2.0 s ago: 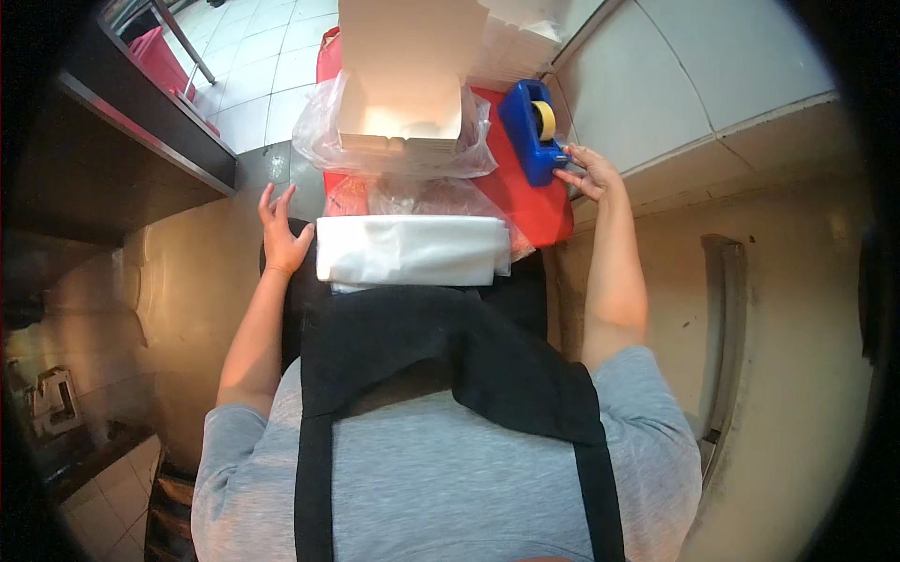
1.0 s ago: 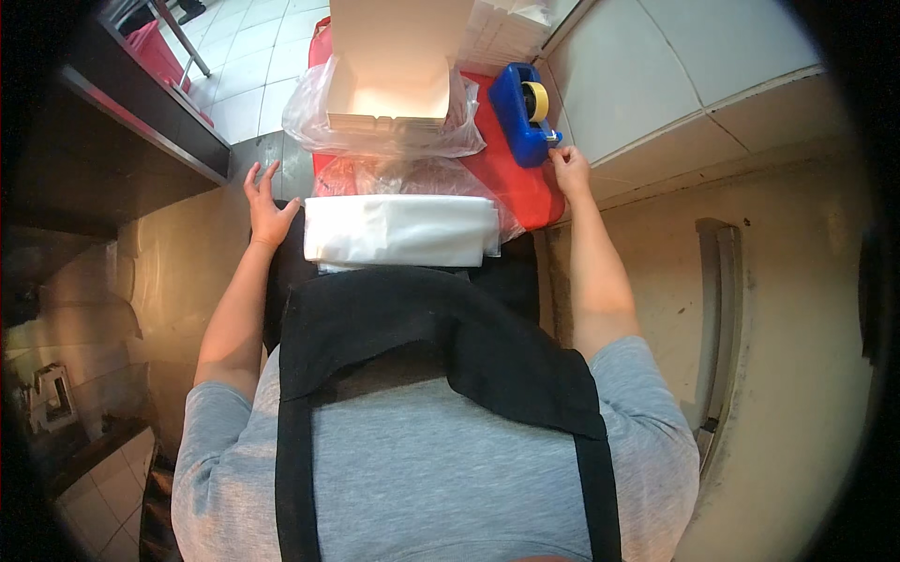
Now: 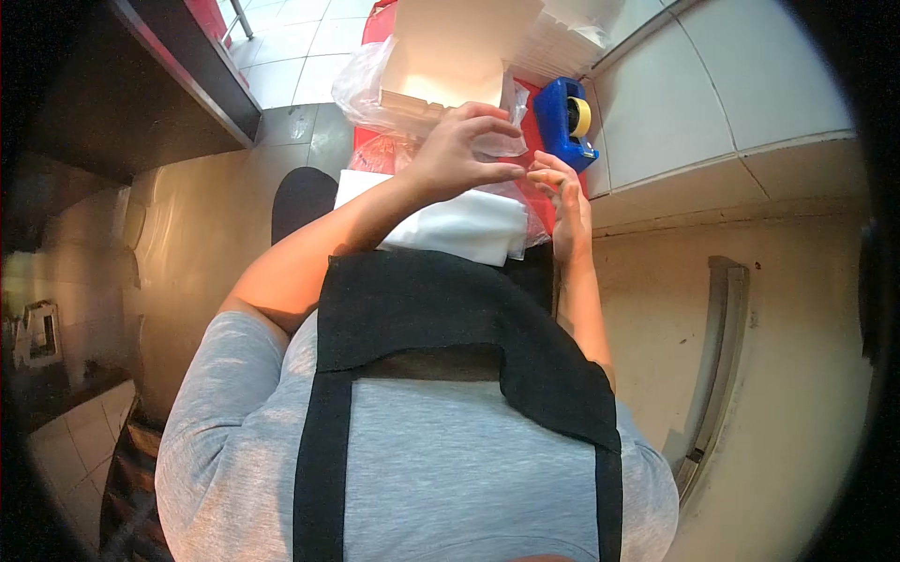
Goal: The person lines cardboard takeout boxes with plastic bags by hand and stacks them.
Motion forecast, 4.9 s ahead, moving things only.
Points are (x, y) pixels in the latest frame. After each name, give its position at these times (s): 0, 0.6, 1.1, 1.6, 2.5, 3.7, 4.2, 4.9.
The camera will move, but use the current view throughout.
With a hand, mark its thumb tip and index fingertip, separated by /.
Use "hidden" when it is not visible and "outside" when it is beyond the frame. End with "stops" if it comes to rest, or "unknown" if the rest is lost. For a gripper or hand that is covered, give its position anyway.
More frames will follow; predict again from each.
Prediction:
stack of clear plastic bags: (447, 222) (447, 222) (447, 222) (447, 222) (447, 222) (447, 222) (447, 222) (427, 202)
strip of clear tape: (529, 169) (513, 129) (497, 117) (479, 115) (448, 88) (450, 89) (456, 95) hidden
left hand: (513, 172)/(511, 141) (489, 118)/(482, 110) (473, 126)/(479, 110) (466, 125)/(468, 106) (423, 86)/(436, 87) (419, 83)/(437, 89) (432, 98)/(439, 101) (398, 193)/(410, 158)
right hand: (574, 182)/(533, 173) (531, 156)/(544, 134) (500, 130)/(518, 102) (499, 113)/(500, 90) (446, 91)/(448, 94) (449, 96)/(451, 98) (460, 94)/(468, 95) (450, 203)/(454, 167)

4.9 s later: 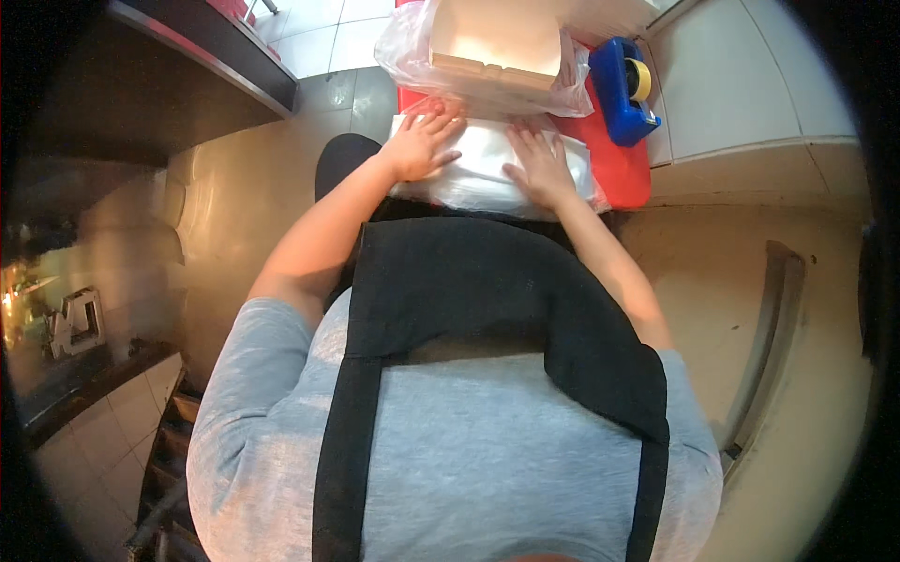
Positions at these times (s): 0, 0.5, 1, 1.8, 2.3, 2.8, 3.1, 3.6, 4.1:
stack of clear plastic bags: (481, 166) (485, 165) (510, 147) (492, 157) (490, 137) stops
clear plastic bag: hidden hidden hidden hidden (501, 70) (503, 17) (492, 55) stops
left hand: (450, 157)/(461, 120) (435, 146)/(446, 128) (433, 112)/(428, 95) (450, 151)/(453, 110) (442, 37)/(447, 21) outside (418, 55)/(417, 44) (422, 56)/(427, 47) (425, 59)/(427, 45)
right hand: (506, 167)/(508, 130) (533, 151)/(541, 120) (604, 141)/(603, 140) (506, 154)/(503, 130) (577, 79)/(579, 68) (575, 53)/(612, 38) (524, 105)/(532, 79) (501, 110)/(494, 91) (493, 103)/(489, 91)

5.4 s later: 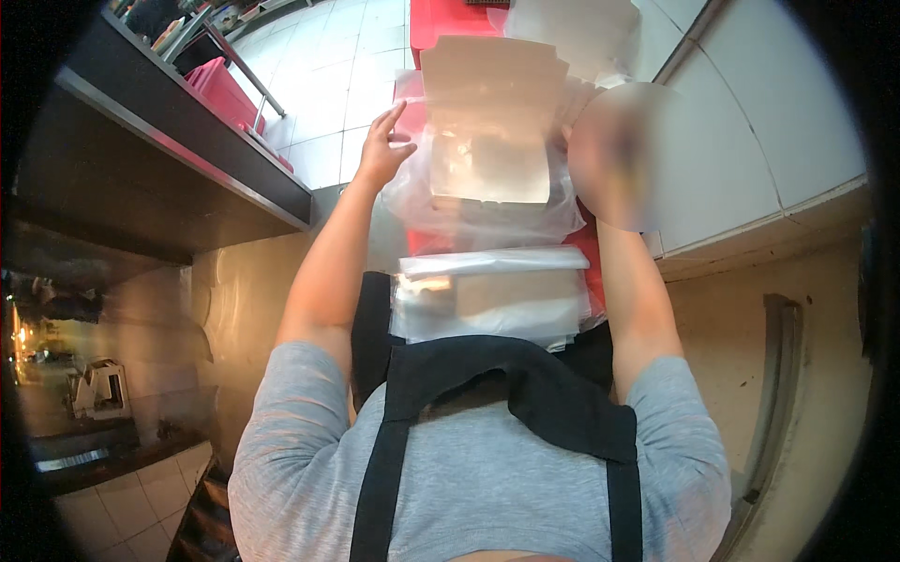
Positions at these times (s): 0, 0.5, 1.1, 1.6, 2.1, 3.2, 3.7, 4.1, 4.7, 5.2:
cardboard takeout box: (491, 129) (491, 129) (491, 129) (491, 129) (491, 129) (497, 116) (497, 118) (465, 92) (449, 110) (440, 121)
clear plastic bag: (489, 157) (487, 167) (488, 170) (486, 168) (482, 169) (507, 160) (499, 196) (463, 152) (448, 162) (443, 172)
left hand: (411, 151)/(403, 105) (414, 147)/(409, 117) (416, 168)/(419, 140) (419, 169)/(418, 139) (406, 176)/(394, 150) (361, 27)/(370, 16) (405, 183)/(409, 160) (390, 184)/(397, 158) (381, 204)/(381, 172) (374, 206)/(373, 177)
right hand: (564, 132)/(582, 122) (564, 142)/(566, 127) (553, 162)/(557, 137) (468, 202)/(479, 188) (482, 170)/(488, 136) (559, 38)/(550, 26) (598, 10)/outside (553, 220)/(559, 163) (519, 206)/(520, 183) (530, 197)/(530, 193)

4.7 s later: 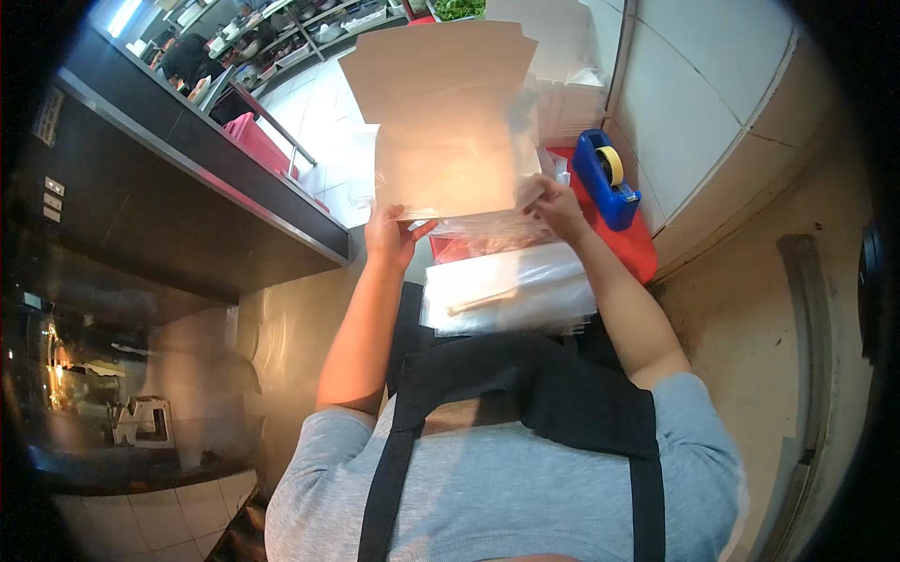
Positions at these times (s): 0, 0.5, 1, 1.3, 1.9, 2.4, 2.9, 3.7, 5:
cardboard takeout box: (447, 129) (440, 138) (435, 141) (421, 136) (487, 44) (546, 44) (538, 28) (542, 47) (542, 47)
clear plastic bag: (450, 169) (446, 177) (444, 180) (435, 180) (481, 52) (543, 57) (531, 51) (544, 63) (544, 63)
left hand: (399, 208)/(397, 185) (393, 212)/(391, 191) (398, 215)/(406, 199) (394, 210)/(400, 195) (406, 83)/(352, 30) (409, 275)/(381, 241) (422, 305)/(398, 270) stops
right hand: (521, 201)/(519, 182) (527, 190)/(526, 186) (514, 216)/(514, 175) (546, 170)/(551, 162) (552, 54)/(562, 64) (603, 57)/(602, 50) (544, 52)/(535, 42) (621, 135)/(626, 144) (633, 214)/(632, 212)

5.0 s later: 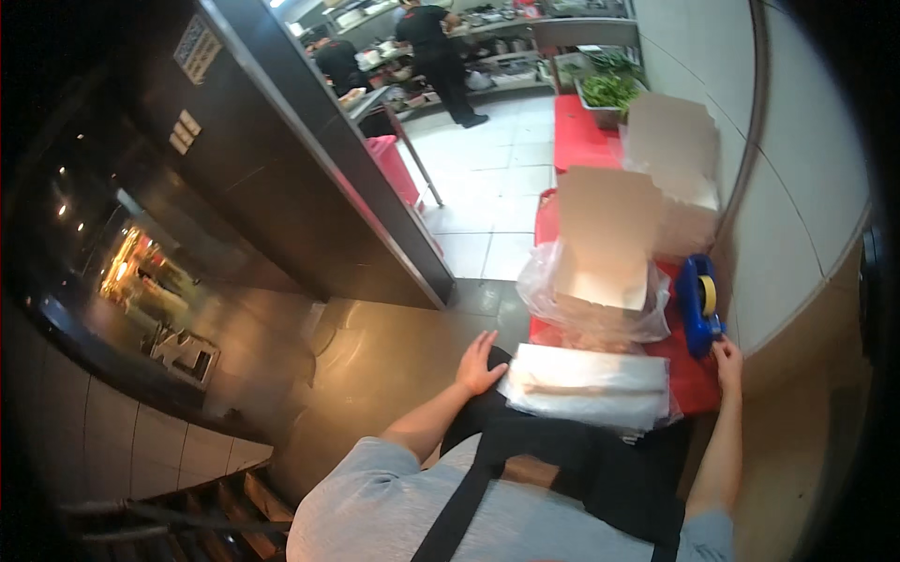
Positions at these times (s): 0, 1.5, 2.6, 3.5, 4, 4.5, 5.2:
strip of clear tape: (719, 339) (630, 307) (615, 316) (608, 306) (611, 310) (607, 263) (601, 285)
left hand: (502, 367)/(491, 331) (604, 304)/(602, 299) (602, 322)/(609, 314) (593, 314)/(605, 292) (598, 312)/(600, 309) (568, 247)/(567, 241) (586, 288)/(597, 292)
right hand: (715, 343)/(715, 341) (646, 309)/(655, 285) (627, 311)/(630, 289) (618, 311)/(626, 281) (624, 305)/(618, 287) (614, 264)/(619, 260) (602, 278)/(606, 284)

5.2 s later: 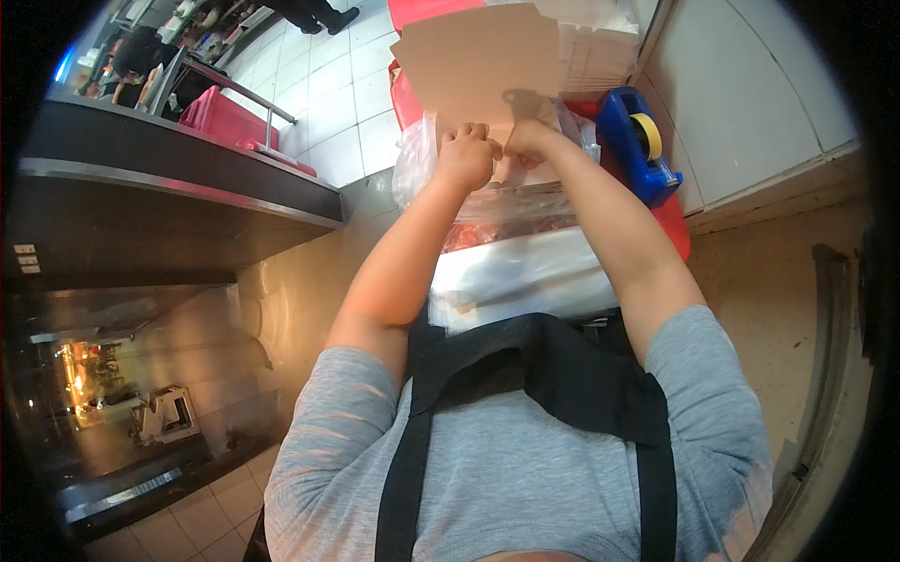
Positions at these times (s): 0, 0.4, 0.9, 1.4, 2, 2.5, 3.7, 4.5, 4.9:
clear plastic bag: hidden hidden hidden hidden hidden hidden (530, 199) (493, 106) (495, 106)
left hand: (485, 161)/(499, 159) (477, 157)/(487, 146) (493, 292)/(491, 250) (467, 266)/(465, 247) (501, 288)/(499, 270) (530, 293)/(532, 269) (471, 232)/(453, 178) (426, 144)/(416, 134) (421, 144)/(399, 119)
right hand: (500, 144)/(508, 148) (504, 148)/(498, 128) (550, 272)/(545, 236) (554, 245)/(559, 235) (540, 235)/(552, 236) (543, 241)/(549, 239) (519, 165)/(528, 127) (572, 133)/(571, 130) (571, 108)/(569, 103)

